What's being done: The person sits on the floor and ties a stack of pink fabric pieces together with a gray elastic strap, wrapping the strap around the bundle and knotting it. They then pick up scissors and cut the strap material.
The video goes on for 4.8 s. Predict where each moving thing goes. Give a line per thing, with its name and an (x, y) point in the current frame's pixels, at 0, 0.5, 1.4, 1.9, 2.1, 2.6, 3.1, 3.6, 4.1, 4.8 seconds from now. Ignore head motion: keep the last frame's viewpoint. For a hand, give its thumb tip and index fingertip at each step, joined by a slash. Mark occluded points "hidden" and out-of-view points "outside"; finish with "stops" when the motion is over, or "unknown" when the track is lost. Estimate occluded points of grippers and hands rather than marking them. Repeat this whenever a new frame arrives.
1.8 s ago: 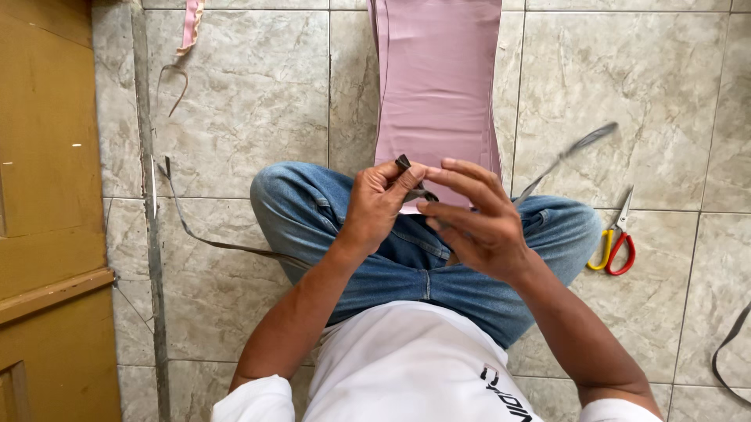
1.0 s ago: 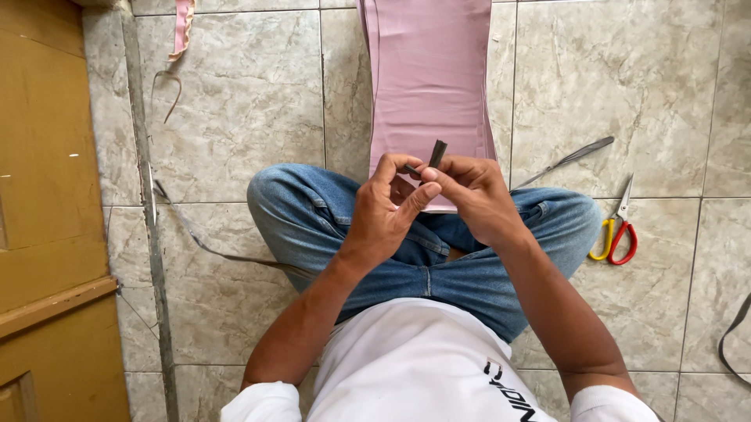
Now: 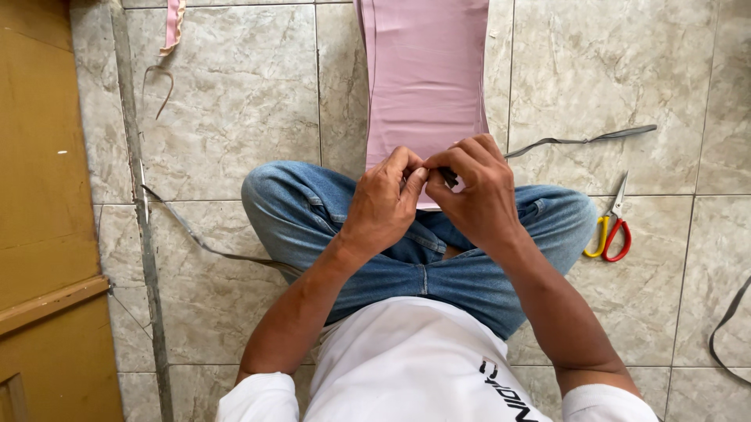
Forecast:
stack of pink fabric pieces: (425, 82) (425, 82) (425, 82) (425, 82) (425, 82) (425, 82) (411, 138) (416, 142) (411, 149) (423, 160)
knotted gray strap: (432, 175) (433, 161) (515, 175) (526, 206) (465, 185) outside outside outside outside (521, 20)
left hand: (425, 167)/(418, 168) (424, 156)/(426, 164) (482, 237)/(498, 232) (451, 240)/(436, 279) (309, 215)/(317, 213) outside (372, 47)/(381, 63) (374, 60)/(375, 69) (387, 63)/(379, 59) (389, 80)/(379, 70)
right hand: (433, 172)/(431, 165) (440, 162)/(457, 157) (611, 94)/(570, 88) (638, 114)/(616, 144) outside/(733, 162) outside (485, 26)/(472, 38) (459, 41)/(452, 54) (505, 9)/(517, 6) (467, 37)/(471, 11)

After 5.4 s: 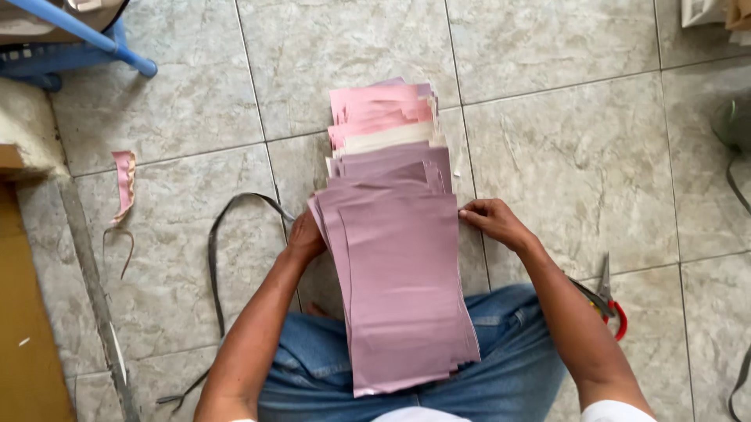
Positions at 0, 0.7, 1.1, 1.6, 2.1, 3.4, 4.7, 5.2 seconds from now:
stack of pink fabric pieces: (399, 264) (404, 280) (401, 254) (405, 249) (404, 227) stops
knotted gray strap: (264, 199) (285, 320) (476, 365) (476, 365) (319, 234) (281, 289) (413, 267) (408, 228)
left hand: (338, 215)/(330, 199) (378, 274)/(349, 248) (375, 240)/(348, 220) (378, 235)/(362, 214) (301, 242)/(288, 240) (176, 247)/(185, 263) (390, 206)/(403, 223) (356, 200)/(363, 203)
right hand: (457, 210)/(456, 217) (426, 276)/(451, 244) (424, 246)/(444, 231) (443, 231)/(440, 226) (518, 235)/(525, 231) (495, 154)/(489, 155) (405, 244)/(388, 231) (480, 220)/(479, 228)

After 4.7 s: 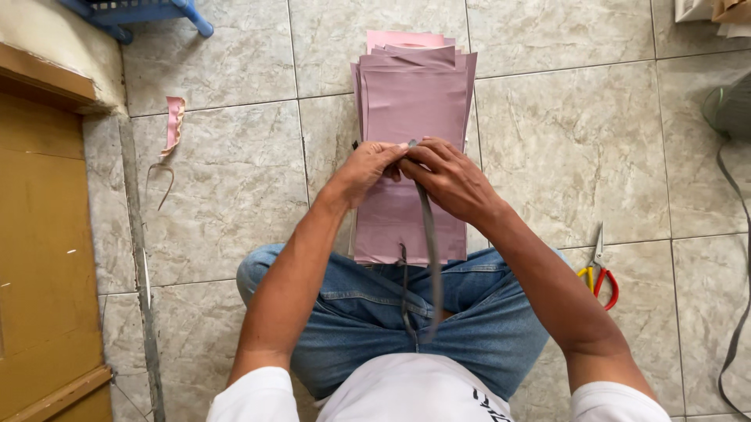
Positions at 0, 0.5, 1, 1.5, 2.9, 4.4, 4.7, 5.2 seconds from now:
stack of pink fabric pieces: (413, 135) (413, 135) (413, 135) (413, 135) (413, 135) (398, 158) (382, 166) (378, 176)
knotted gray strap: (420, 188) (418, 163) (424, 164) (434, 167) (431, 170) (411, 148) (374, 132) (343, 142)
left hand: (404, 145)/(413, 163) (375, 138)/(380, 141) (383, 126)/(387, 134) (393, 138)/(393, 145) (402, 142)/(400, 144) (399, 169)/(392, 173) (361, 174)/(358, 186) (339, 165)/(348, 180)
right hand: (414, 178)/(400, 163) (483, 172)/(482, 182) (471, 173)/(489, 198) (605, 140)/(581, 150) (480, 202)/(487, 199) (425, 10)/(437, 47) (406, 4)/(426, 42) (412, 72)/(402, 67)

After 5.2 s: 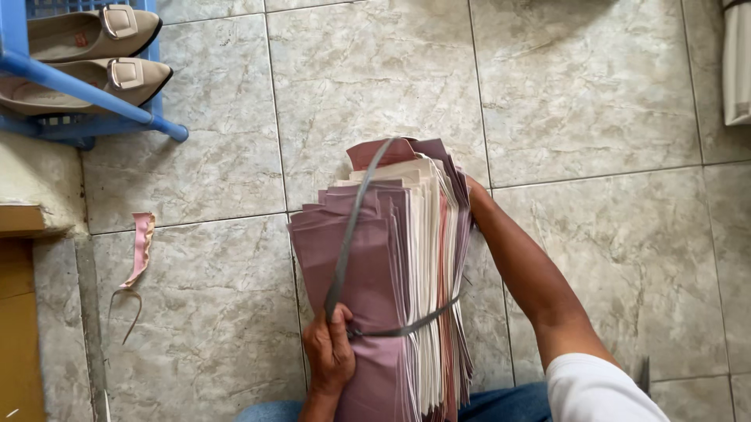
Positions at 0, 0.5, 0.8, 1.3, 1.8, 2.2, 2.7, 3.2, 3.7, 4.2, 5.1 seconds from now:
stack of pink fabric pieces: (381, 299) (380, 293) (382, 289) (380, 281) (386, 260) (391, 238) stops
knotted gray strap: (340, 270) (330, 263) (331, 258) (350, 261) (435, 303) (518, 371) (465, 340) (476, 300) (493, 369) (497, 406) outside
red and yellow scissors: (644, 377) (644, 377) (644, 377) (644, 377) (644, 377) (644, 377) (644, 377) (644, 377) (644, 377) (601, 402) outside
left hand: (336, 308)/(347, 316) (326, 302)/(341, 307) (335, 304)/(346, 306) (361, 299)/(353, 310) (406, 297)/(379, 288) outside (486, 411)/(486, 406) (456, 338)/(453, 339) outside outside outside
right hand: (418, 172)/(406, 159) (432, 177)/(428, 173) (416, 165)/(406, 158) (436, 228)/(431, 221) (548, 150)/(543, 159) outside outside outside outside outside outside

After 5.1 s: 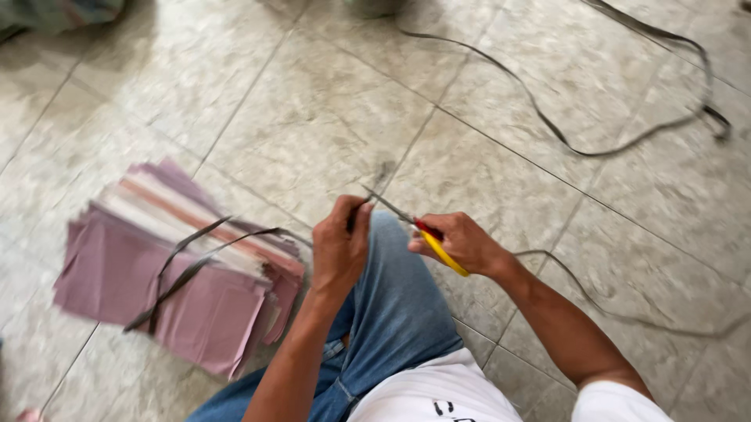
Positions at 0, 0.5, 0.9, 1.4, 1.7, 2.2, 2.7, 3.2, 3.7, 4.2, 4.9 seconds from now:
knotted gray strap: (188, 272) (220, 247) (237, 227) (256, 209) (200, 261) (195, 264) (187, 268) (175, 279) (141, 315) (47, 406) (124, 333)
red and yellow scissors: (425, 232) (540, 212) (563, 149) (421, 152) (599, 33) (431, 203) (403, 165) (449, 177) (442, 200) stops
long gray strap: (569, 147) (569, 147) (556, 132) (504, 139) (407, 170) (370, 216) (353, 224) (325, 254) (267, 316) (242, 395) (231, 346)
left hand: (364, 204)/(362, 207) (325, 245)/(325, 246) (338, 244)/(337, 246) (382, 213)/(382, 196) (339, 223)/(340, 229) (328, 198)/(332, 199) (292, 231)/(298, 227) (272, 262)/(275, 257) (216, 304)/(235, 283) (177, 330)/(126, 281) (200, 315)/(209, 300)
right hand: (407, 249)/(415, 237) (558, 187)/(514, 213) (561, 159)/(570, 146) (399, 165)/(399, 163) (578, 9)/(595, 16) (430, 182)/(413, 234) (394, 144)/(395, 188) (432, 177)/(443, 169) (252, 222)/(243, 219) (217, 342)/(196, 334) (195, 285)/(180, 275)

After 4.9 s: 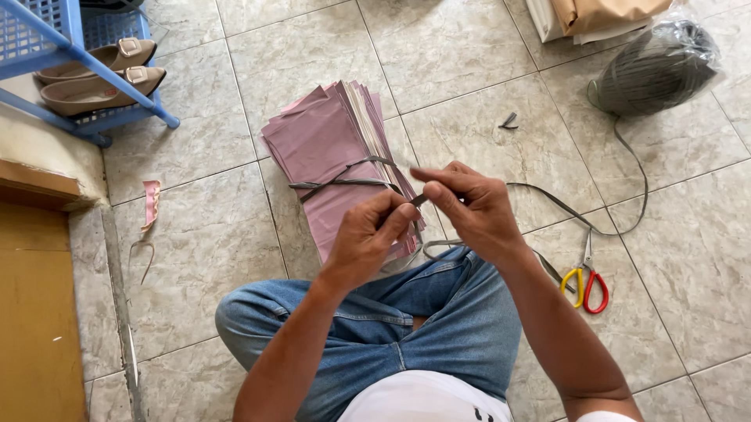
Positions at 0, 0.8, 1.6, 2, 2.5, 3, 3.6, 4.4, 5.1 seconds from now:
long gray strap: (440, 244) (510, 238) (508, 201) (532, 264) (535, 264) (538, 264) (538, 264) (506, 205) (537, 258)
left hand: (407, 209)/(412, 205) (396, 204)/(394, 197) (401, 193)/(415, 216) (405, 196)/(403, 201) (389, 203)/(391, 193) (437, 237)/(442, 228) (419, 231)/(427, 227) (411, 215)/(415, 222) (414, 224)/(406, 205)
right hand: (432, 187)/(419, 173) (414, 214)/(405, 198) (421, 221)/(409, 205) (413, 222)/(410, 200) (420, 206)/(415, 197) (427, 200)/(427, 190) (427, 230)/(421, 217) (425, 258)/(419, 242) (419, 229)/(410, 227)

